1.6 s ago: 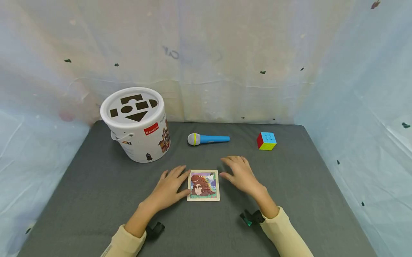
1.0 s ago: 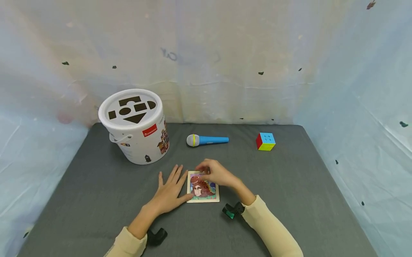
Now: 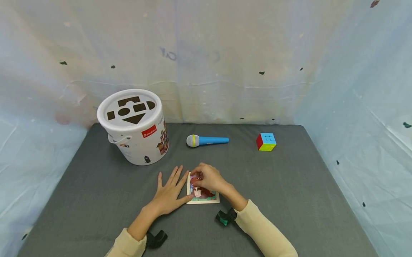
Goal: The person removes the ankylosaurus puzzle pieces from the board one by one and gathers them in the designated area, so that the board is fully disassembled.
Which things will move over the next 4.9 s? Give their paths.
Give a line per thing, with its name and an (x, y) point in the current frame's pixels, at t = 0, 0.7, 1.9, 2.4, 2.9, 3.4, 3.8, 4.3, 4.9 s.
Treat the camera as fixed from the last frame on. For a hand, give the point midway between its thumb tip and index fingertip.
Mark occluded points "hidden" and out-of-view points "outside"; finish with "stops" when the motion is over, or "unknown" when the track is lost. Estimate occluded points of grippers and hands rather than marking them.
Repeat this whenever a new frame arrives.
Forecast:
pink and red corner puzzle piece: (194, 178) (194, 178) (194, 178) (194, 178) (194, 178) (195, 177) (203, 173) (222, 171) (223, 173)
right hand: (189, 180) (188, 180) (187, 181) (187, 180) (188, 177) (189, 175) (199, 169) (219, 168) (220, 169)

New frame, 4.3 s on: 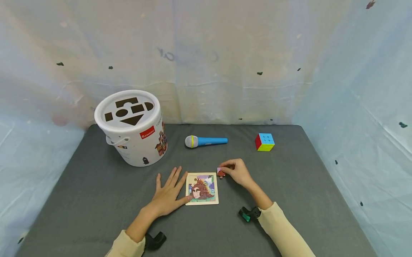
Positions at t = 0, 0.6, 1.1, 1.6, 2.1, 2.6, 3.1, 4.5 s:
right hand: (217, 168) (219, 170) (219, 170) (219, 170) (218, 170) (200, 174) (191, 177) (190, 181)

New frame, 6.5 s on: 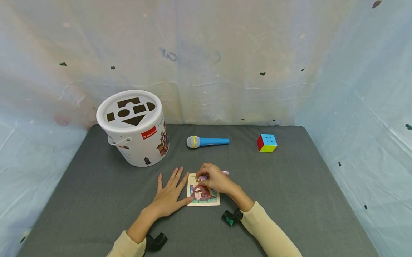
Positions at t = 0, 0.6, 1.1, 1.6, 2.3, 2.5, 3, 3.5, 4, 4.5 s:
red and lilac edge puzzle piece: (202, 178) (202, 179) (210, 174) (235, 173) (239, 175) stops
right hand: (194, 182) (195, 179) (203, 173) (229, 172) (234, 174) (234, 174) (215, 173) (203, 178) (203, 179) (202, 181)

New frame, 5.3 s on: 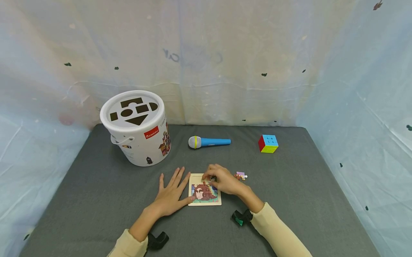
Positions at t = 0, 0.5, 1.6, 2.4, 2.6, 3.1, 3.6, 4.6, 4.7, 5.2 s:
lilac and green corner puzzle piece: (212, 179) (212, 179) (213, 179) (213, 178) (213, 178) (213, 178) (239, 176) (254, 176) stops
right hand: (202, 183) (202, 182) (203, 182) (205, 181) (206, 181) (207, 178) (235, 174) (249, 175) stops

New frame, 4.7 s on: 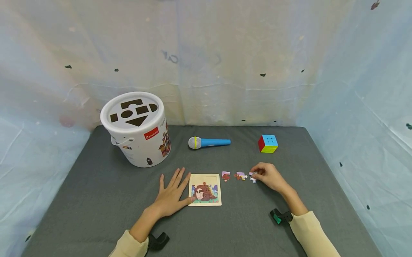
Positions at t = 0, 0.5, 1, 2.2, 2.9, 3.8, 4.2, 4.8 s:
right hand: (249, 176) (249, 176) (242, 171) (190, 187) (191, 190) stops

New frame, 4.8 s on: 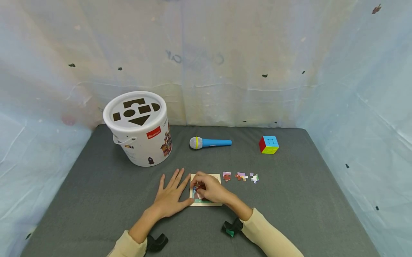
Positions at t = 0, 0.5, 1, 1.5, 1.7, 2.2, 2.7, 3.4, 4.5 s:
blue and red edge puzzle piece: (196, 188) (196, 189) (196, 188) (200, 186) (200, 186) (202, 185) (218, 188) (229, 192) (229, 192)
right hand: (191, 190) (190, 188) (190, 189) (195, 185) (195, 185) (198, 182) (214, 185) (225, 190) (224, 191)

